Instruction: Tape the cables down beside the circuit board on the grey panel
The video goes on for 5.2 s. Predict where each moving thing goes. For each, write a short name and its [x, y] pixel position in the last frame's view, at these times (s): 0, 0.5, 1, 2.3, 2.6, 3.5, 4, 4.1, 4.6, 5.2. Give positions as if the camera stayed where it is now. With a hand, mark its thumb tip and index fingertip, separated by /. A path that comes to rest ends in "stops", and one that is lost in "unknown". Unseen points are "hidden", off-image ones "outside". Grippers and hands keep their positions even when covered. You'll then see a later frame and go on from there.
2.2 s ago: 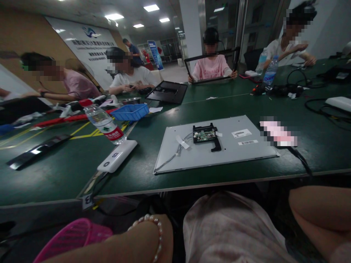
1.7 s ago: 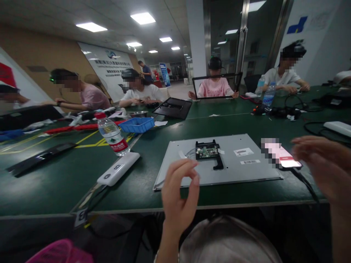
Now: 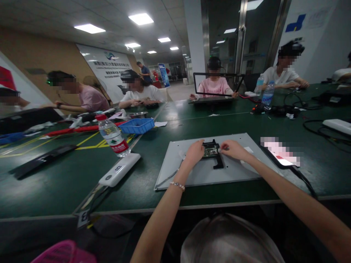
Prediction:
short white tape strip: [220, 150] [230, 148] [230, 148] [232, 147] hidden hidden hidden hidden hidden hidden
left hand: [202, 146]/[205, 140] [201, 142]/[203, 139] [199, 138]/[201, 138] [203, 141]/[204, 141] [203, 142]/[203, 144] [197, 144]/[202, 141] stops
right hand: [222, 151]/[221, 150] [232, 147]/[231, 148] [232, 146]/[231, 147] [251, 157]/[246, 148] [217, 150]/[213, 141] [208, 141]/[206, 138] [207, 138]/[207, 139] [207, 138]/[207, 139] [211, 141]/[212, 143] [211, 141]/[212, 144]

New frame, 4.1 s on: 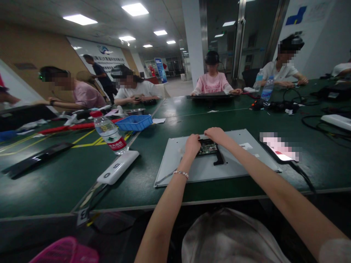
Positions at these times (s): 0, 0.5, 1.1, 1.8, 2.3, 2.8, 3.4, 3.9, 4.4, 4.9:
short white tape strip: hidden hidden hidden hidden [229, 144] [228, 143] [221, 144] [219, 147] stops
left hand: [196, 141]/[200, 138] [196, 140]/[200, 139] [197, 140]/[200, 139] [200, 138]/[205, 136] [203, 139]/[208, 137] [205, 139]/[212, 137] [214, 146]/[221, 147] [214, 147]/[221, 150] [202, 136]/[207, 136] [182, 149]/[182, 145]
right hand: [206, 134]/[206, 136] [210, 137]/[211, 140] [210, 138]/[211, 140] [211, 136]/[208, 137] [229, 143]/[227, 140] [230, 144]/[227, 143] [221, 148]/[218, 143] [223, 150]/[221, 150] [223, 143]/[220, 144] [220, 143]/[217, 145]

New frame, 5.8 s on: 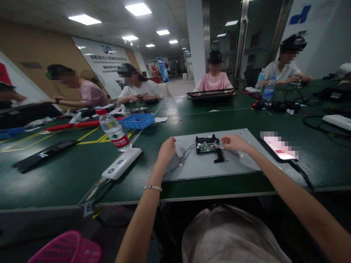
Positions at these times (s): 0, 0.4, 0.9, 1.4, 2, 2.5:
left hand: [173, 143]/[177, 142] [173, 145]/[177, 142] [174, 145]/[178, 144] [179, 143]/[181, 137] [210, 135]/[210, 136] [201, 134]/[201, 136]
right hand: [223, 147]/[220, 141] [222, 149]/[219, 145] [223, 146]/[219, 143] [225, 144]/[222, 141] [228, 141]/[227, 138] [228, 141]/[226, 139]

